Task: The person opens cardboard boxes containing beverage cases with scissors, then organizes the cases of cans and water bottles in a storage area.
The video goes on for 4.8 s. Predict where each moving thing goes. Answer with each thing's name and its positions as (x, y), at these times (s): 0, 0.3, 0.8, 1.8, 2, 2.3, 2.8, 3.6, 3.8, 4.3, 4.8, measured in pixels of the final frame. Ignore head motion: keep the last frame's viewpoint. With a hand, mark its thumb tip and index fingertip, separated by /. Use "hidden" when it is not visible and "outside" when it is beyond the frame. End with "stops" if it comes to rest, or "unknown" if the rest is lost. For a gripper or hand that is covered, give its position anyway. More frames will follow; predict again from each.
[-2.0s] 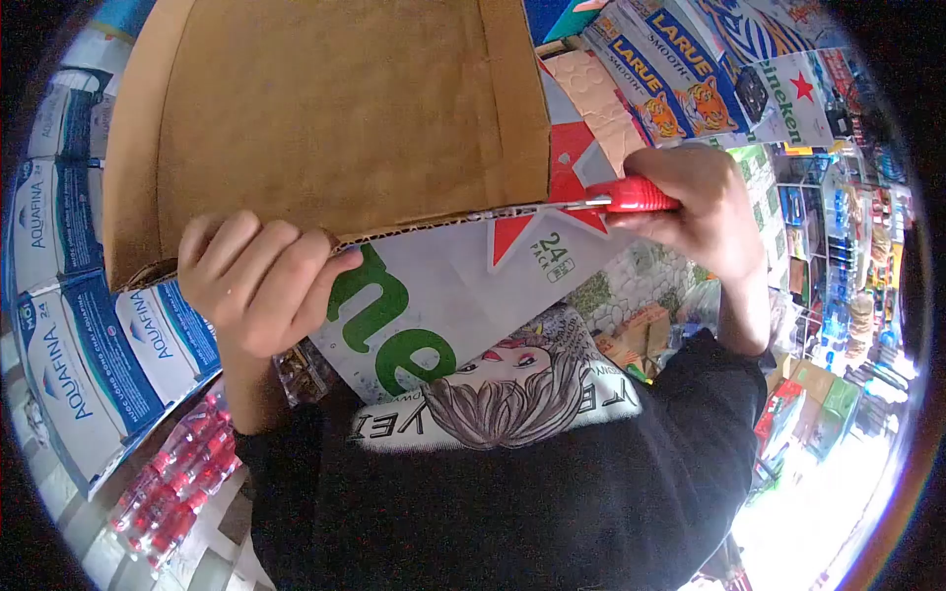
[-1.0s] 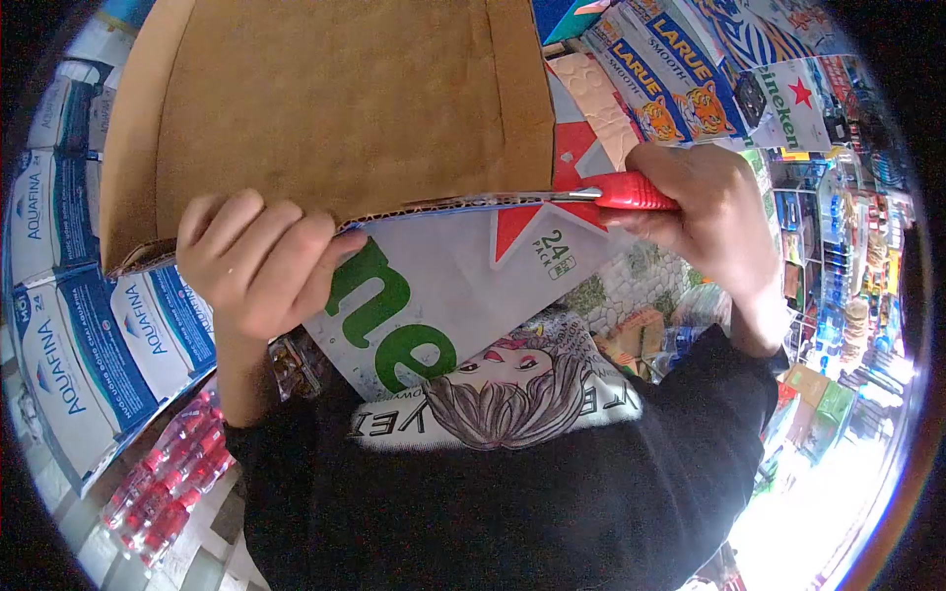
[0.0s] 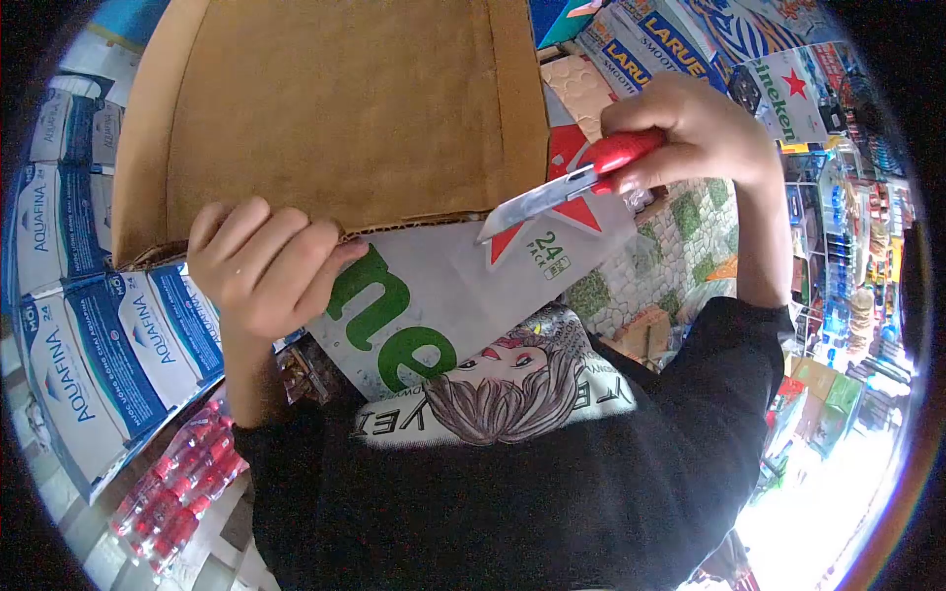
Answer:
shallow brown cardboard tray with blue sides: (337, 103) (340, 91) (357, 79) (375, 38) outside outside outside (373, 3) (371, 4) (370, 9) (362, 20)
red utility knife: (609, 155) (638, 154) (660, 192) (618, 191) (611, 160) (596, 131) (586, 124) (584, 123) (575, 125) stops
left hand: (348, 243)/(321, 237) (356, 243)/(324, 231) (414, 226)/(424, 160) (467, 159)/(454, 166) (453, 120)/(447, 113) (515, 140)/(515, 95) (487, 107)/(480, 89) (468, 146)/(431, 143) (478, 132)/(439, 145) (460, 129)/(435, 141) (448, 137)/(424, 148)
right hand: (622, 203)/(626, 151) (659, 205)/(639, 157) (663, 224)/(651, 189) (612, 215)/(615, 171) (610, 189)/(606, 171) (596, 163)/(592, 142) (586, 155)/(576, 131) (583, 157)/(580, 117) (570, 159)/(568, 118) (564, 160)/(560, 123) (557, 157)/(558, 120)

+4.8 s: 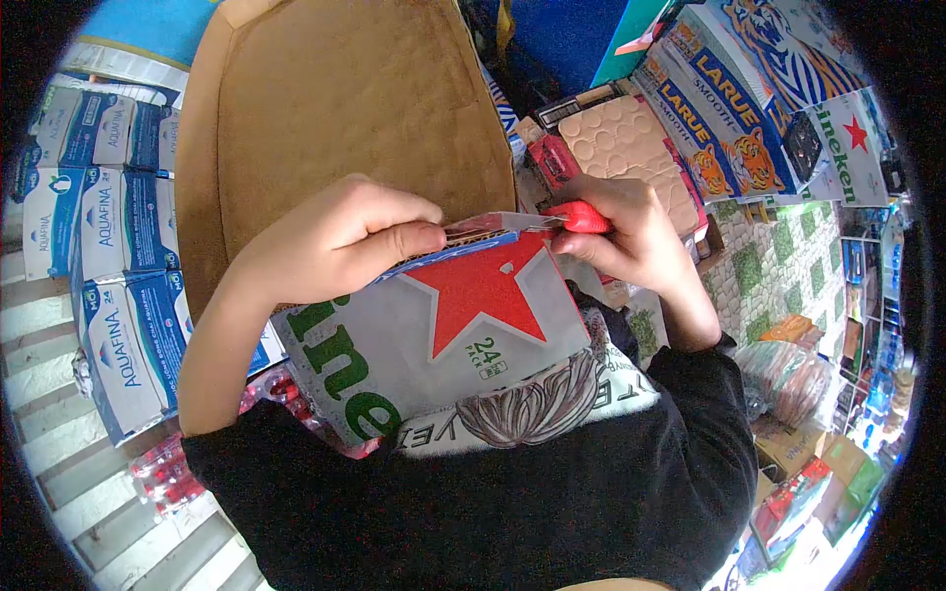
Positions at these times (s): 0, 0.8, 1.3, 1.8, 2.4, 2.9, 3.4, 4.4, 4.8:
shallow brown cardboard tray with blue sides: (352, 121) (362, 134) (339, 145) (343, 153) (334, 162) (336, 158) (338, 170) (342, 198) (332, 198)
red utility knife: (573, 219) (580, 227) (564, 230) (567, 226) (559, 233) (563, 236) (577, 242) stops
left hand: (431, 244)/(416, 247) (338, 181)/(316, 183) (365, 291)/(329, 292) (371, 289)/(328, 295) (367, 293)/(326, 298) (365, 294)/(325, 298) (363, 290)/(323, 297) (366, 293)/(328, 288) (366, 294)/(333, 290)
right hand: (552, 256)/(564, 210) (561, 263)/(574, 216) (546, 266)/(559, 213) (555, 262)/(562, 211) (549, 273)/(561, 222) (553, 272)/(570, 228) (565, 280)/(581, 234) (571, 275)/(599, 239) (564, 278)/(608, 245)

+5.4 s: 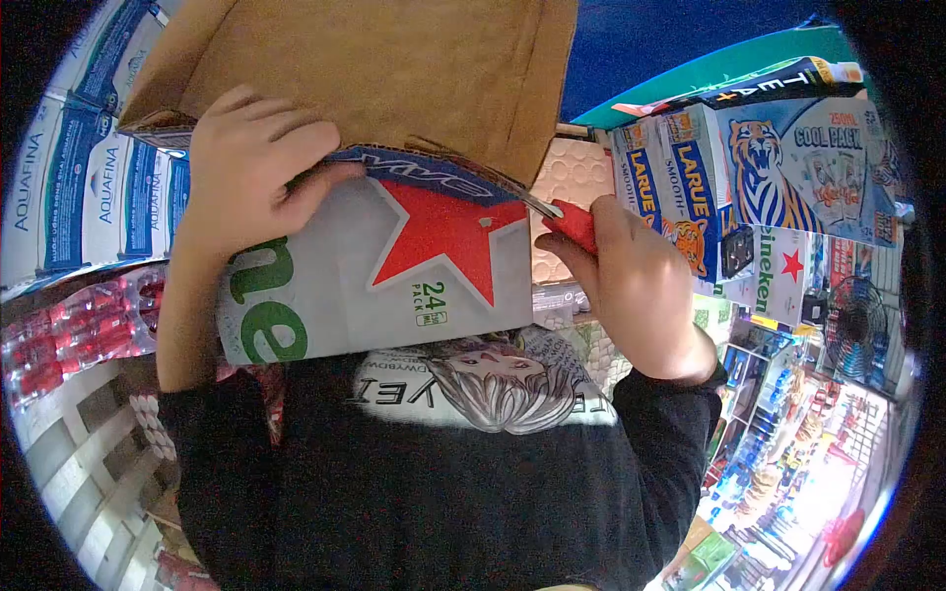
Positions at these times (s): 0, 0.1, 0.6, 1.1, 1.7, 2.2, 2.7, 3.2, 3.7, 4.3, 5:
shallow brown cardboard tray with blue sides: (370, 62) (369, 56) (344, 23) (373, 24) (392, 19) (429, 64) (445, 63) outside (393, 54) (306, 87) (238, 127)
red utility knife: (568, 222) (569, 223) (556, 210) (561, 221) (549, 224) (724, 228) (748, 249) (751, 274) (649, 230) (580, 237) (540, 224)
left hand: (345, 173)/(320, 148) (342, 172)/(318, 148) (336, 185)/(326, 172) (330, 167)/(329, 158) (307, 175)/(316, 152) (129, 167)/(152, 144) (145, 191)/(170, 52) (323, 182)/(309, 124) (402, 306)/(388, 228) (468, 187)/(433, 191) (422, 189)/(381, 195)
right hand: (541, 248)/(598, 237) (544, 248)/(600, 237) (530, 239)/(587, 221) (551, 247)/(600, 232) (543, 240)/(582, 234) (737, 207)/(731, 204) (755, 245)/(746, 210) (795, 265)/(780, 250) (658, 227)/(631, 205) (566, 260)/(605, 193) (527, 260)/(563, 188)

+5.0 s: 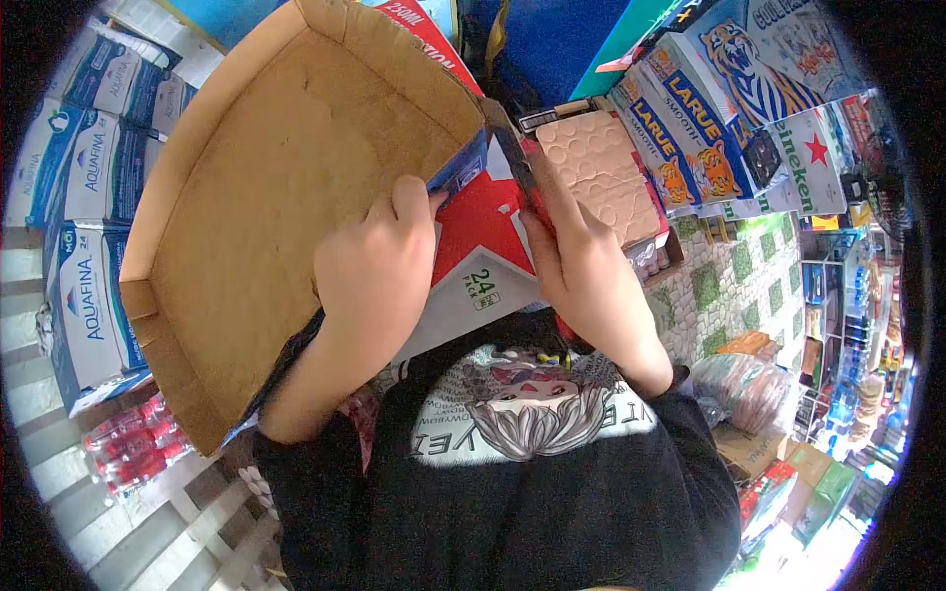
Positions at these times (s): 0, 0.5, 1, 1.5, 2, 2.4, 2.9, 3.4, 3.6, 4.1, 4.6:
shallow brown cardboard tray with blue sides: (281, 199) (283, 197) (293, 193) (288, 187) (285, 183) (290, 196) (301, 193) (310, 180) (318, 184) (312, 173) (321, 180)
red utility knife: (532, 192) (539, 196) (517, 166) (498, 136) (485, 113) (493, 114) (504, 137) (511, 138) (508, 142) (558, 285) (636, 170)
left hand: (433, 200)/(403, 214) (432, 195)/(399, 211) (434, 202)/(407, 216) (432, 220)/(423, 212) (410, 175)/(391, 181) (437, 194)/(418, 199) (420, 173)/(395, 186) (416, 168)/(399, 174) (428, 184)/(408, 191) (390, 172)/(365, 180) (402, 319)/(395, 312)
right hand: (535, 224)/(538, 157) (541, 232)/(547, 166) (528, 216)/(529, 153) (517, 203)/(506, 130) (513, 177)/(503, 111) (511, 187)/(508, 127) (521, 216)/(528, 155) (513, 231)/(533, 163) (510, 246)/(540, 163) (510, 190)/(505, 148) (644, 100)/(610, 91)

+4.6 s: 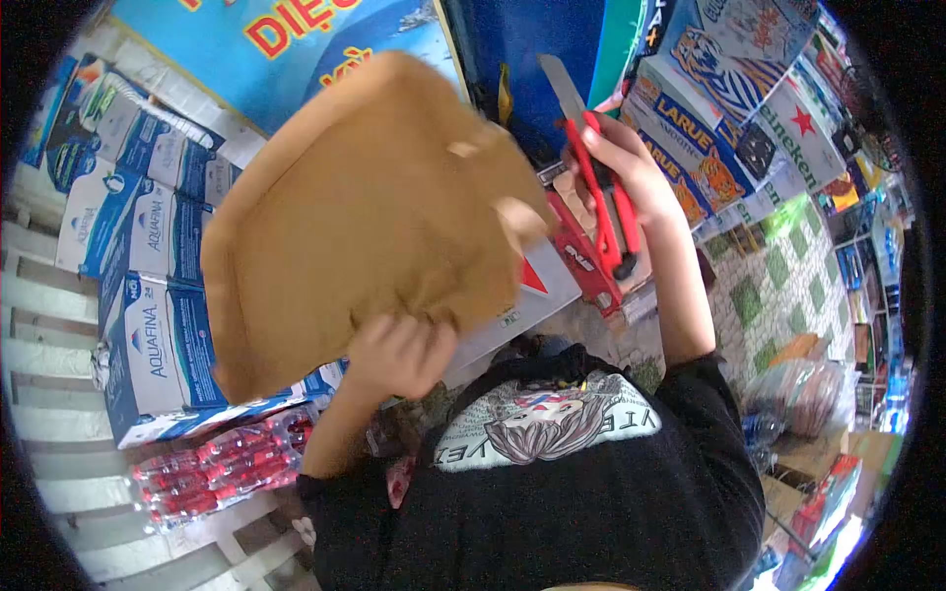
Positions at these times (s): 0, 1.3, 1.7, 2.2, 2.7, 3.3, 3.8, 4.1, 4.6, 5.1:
shallow brown cardboard tray with blue sides: (370, 229) (369, 215) (374, 223) (378, 226) (380, 229) (382, 234) (379, 231) (379, 228) (380, 227) (393, 230)
red utility knife: (599, 185) (562, 209) (549, 232) (545, 234) (542, 237) (543, 241) (532, 258) (542, 259) (524, 276) (495, 332)
left hand: (437, 330)/(430, 323) (452, 316)/(449, 290) (449, 323)/(448, 300) (448, 322)/(447, 299) (448, 321)/(448, 302) (440, 318)/(442, 304) (433, 322)/(430, 315) (432, 325)/(430, 320) (429, 325)/(427, 321) (412, 348)/(387, 369)
right hand: (585, 129)/(567, 130) (553, 227)/(546, 208) (541, 251)/(540, 227) (537, 253)/(526, 227) (541, 249)/(529, 223) (546, 252)/(533, 226) (550, 261)/(536, 236) (557, 264)/(544, 239) (545, 282)/(532, 258) (523, 345)/(496, 323)

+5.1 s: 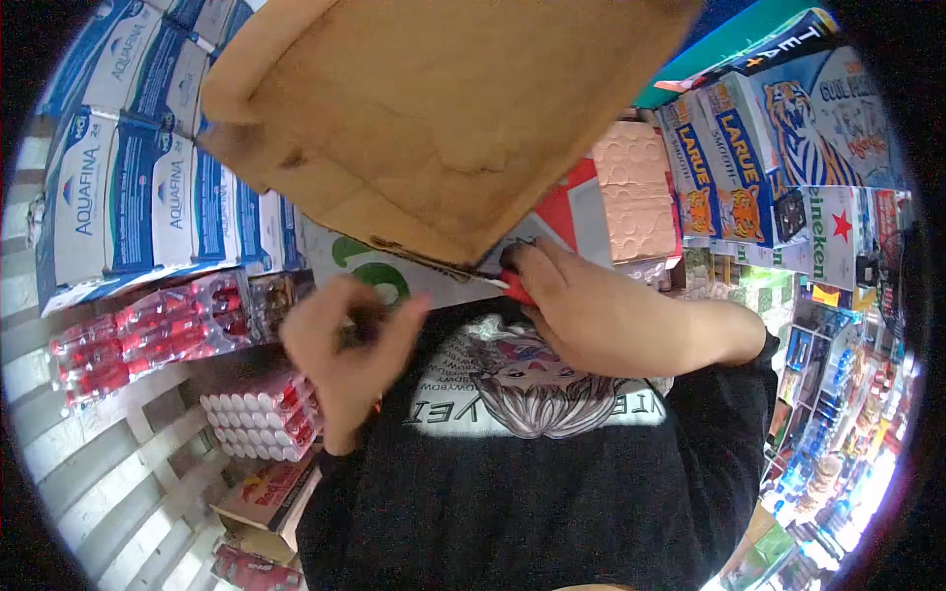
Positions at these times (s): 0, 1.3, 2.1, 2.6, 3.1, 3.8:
shallow brown cardboard tray with blue sides: (436, 103) (382, 110) (387, 101) (397, 100) (414, 92) (442, 92)
red utility knife: (514, 285) (476, 246) (524, 255) (548, 265) (553, 297) (536, 276)
left hand: (404, 276)/(362, 295) (403, 249)/(422, 255) (438, 247)/(439, 260) (403, 242)/(420, 266) (426, 250)/(421, 273) (431, 261)/(430, 274)
right hand: (541, 313)/(521, 275) (508, 262)/(501, 223) (557, 273)/(559, 251) (570, 286)/(569, 255) (581, 315)/(576, 281) (576, 307)/(573, 269)

